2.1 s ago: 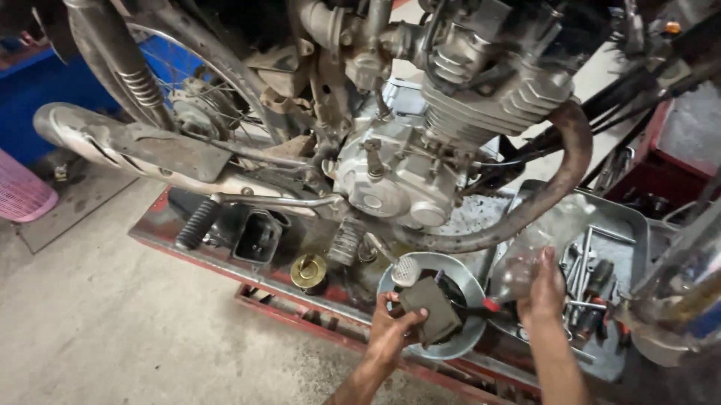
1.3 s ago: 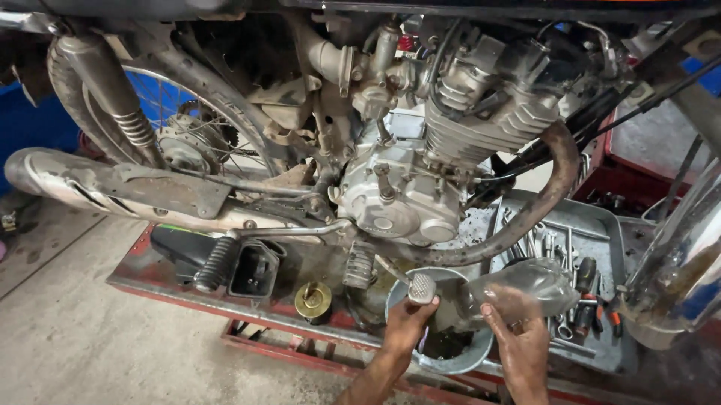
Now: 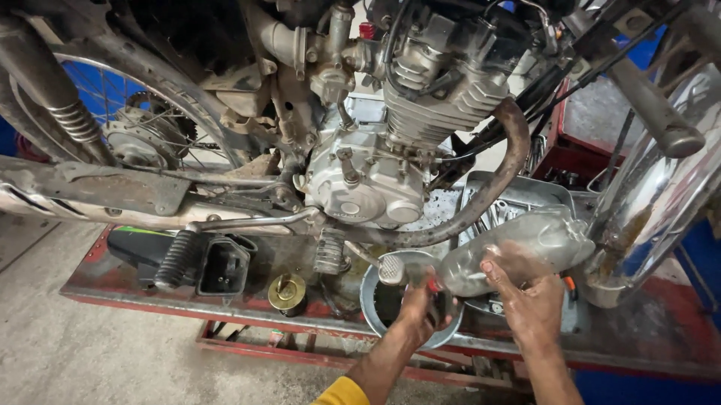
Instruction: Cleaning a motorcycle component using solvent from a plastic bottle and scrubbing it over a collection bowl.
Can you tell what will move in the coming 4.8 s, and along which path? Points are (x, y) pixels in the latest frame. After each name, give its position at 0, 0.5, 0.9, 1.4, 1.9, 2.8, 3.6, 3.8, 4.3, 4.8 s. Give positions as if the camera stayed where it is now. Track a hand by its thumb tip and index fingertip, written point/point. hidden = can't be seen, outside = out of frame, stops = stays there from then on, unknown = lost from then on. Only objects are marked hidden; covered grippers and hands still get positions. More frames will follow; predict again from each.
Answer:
dark foam air filter sleeve: (430, 295) (435, 301) (436, 304) (437, 307) (427, 303) (435, 299) (421, 298) (428, 299) (434, 297) (445, 307)
clear plastic bottle with red cap: (513, 254) (511, 242) (512, 238) (529, 232) (520, 250) (503, 251) (491, 260) (496, 260) (522, 253) (522, 240)
left hand: (431, 265)/(437, 277) (436, 294)/(429, 270) (435, 293)/(433, 268) (441, 311)/(441, 281) (417, 274)/(420, 273) (427, 258)/(452, 272) (404, 265)/(428, 271) (405, 272)/(451, 287) (413, 280)/(456, 300) (424, 286)/(469, 317)
right hand: (480, 266)/(497, 242) (478, 253)/(496, 234) (480, 245)/(494, 231) (500, 238)/(516, 223) (488, 259)/(499, 247) (481, 259)/(497, 243) (466, 274)/(474, 262) (471, 270)/(485, 253) (496, 260)/(511, 248) (491, 247)/(507, 235)

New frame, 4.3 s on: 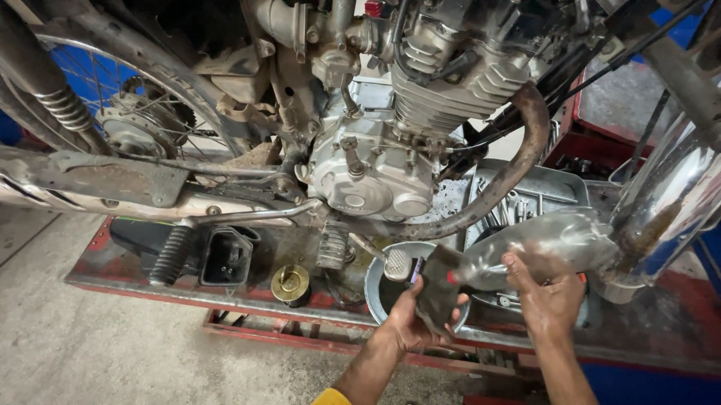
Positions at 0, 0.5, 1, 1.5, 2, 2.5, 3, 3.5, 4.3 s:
dark foam air filter sleeve: (439, 291) (451, 301) (432, 280) (449, 299) (444, 298) (429, 293) (436, 274) (429, 290) (408, 288)
clear plastic bottle with red cap: (535, 250) (535, 236) (523, 262) (535, 237) (553, 272) (527, 279) (524, 261) stops
left hand: (419, 273)/(463, 295) (430, 279)/(475, 312) (415, 255)/(455, 274) (449, 279)/(441, 270) (437, 276)/(415, 264) (427, 284)/(415, 267) (426, 272)/(418, 267) (433, 277)/(435, 275) (400, 268)/(411, 258)
right hand: (506, 257)/(523, 244) (502, 243)/(520, 231) (497, 269)/(505, 260) (499, 242)/(517, 234) (520, 272)/(541, 258) (546, 273)/(527, 277) (432, 279)/(439, 261) (423, 293)/(428, 282) (463, 289)/(453, 297)

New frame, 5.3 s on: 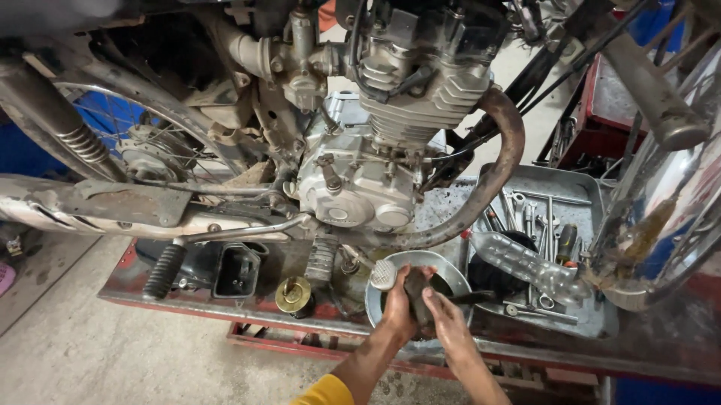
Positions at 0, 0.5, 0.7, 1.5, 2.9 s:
left hand: (406, 264)/(423, 276) (424, 296)/(421, 275) (425, 308)/(416, 272) (418, 292)/(419, 283) (427, 283)/(420, 283)
right hand: (426, 291)/(420, 291) (422, 308)/(436, 271) (431, 300)/(436, 281) (431, 295)/(426, 288) (432, 286)/(430, 280)

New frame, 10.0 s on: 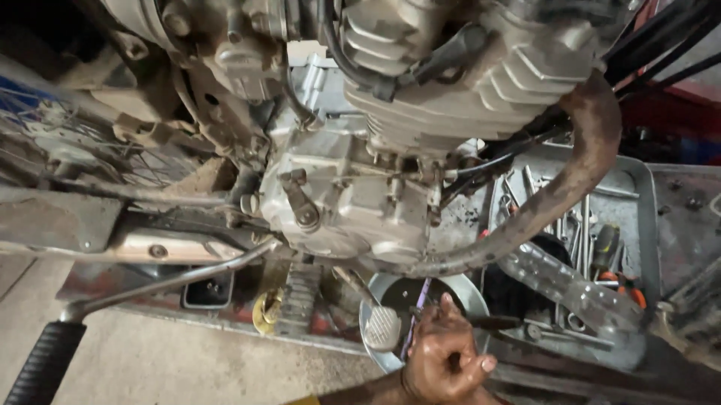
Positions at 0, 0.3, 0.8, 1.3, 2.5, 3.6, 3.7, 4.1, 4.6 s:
dark foam air filter sleeve: (453, 362) (443, 340) hidden hidden (424, 354) outside outside outside hidden
left hand: (490, 354)/(460, 367) (467, 333)/(459, 350) (359, 302)/(358, 300) (361, 297)/(357, 309) (408, 340)/(414, 346) outside outside outside outside

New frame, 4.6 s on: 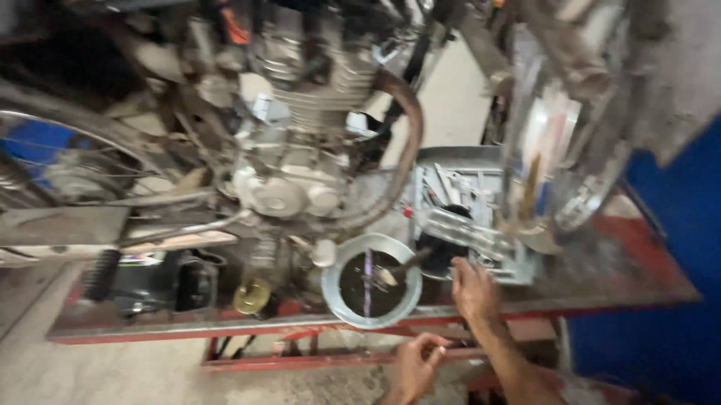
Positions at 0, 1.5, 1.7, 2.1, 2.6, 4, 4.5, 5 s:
clear plastic bottle with red cap: (460, 231) (352, 271) stops
black cloth rag: (442, 247) (433, 217) (407, 284) (432, 329) (390, 356) (294, 335) (293, 318) (293, 307)
left hand: (442, 349)/(447, 346) (389, 294)/(396, 290) (379, 264)/(399, 255) (422, 298)/(426, 295) (396, 327)/(401, 325) (308, 356)/(331, 315) (274, 327)/(242, 321) (260, 305)/(237, 288)
right hand: (456, 270)/(451, 262) (442, 225)/(441, 213) (410, 267)/(396, 259) (442, 288)/(410, 256) (395, 314)/(400, 287) unknown

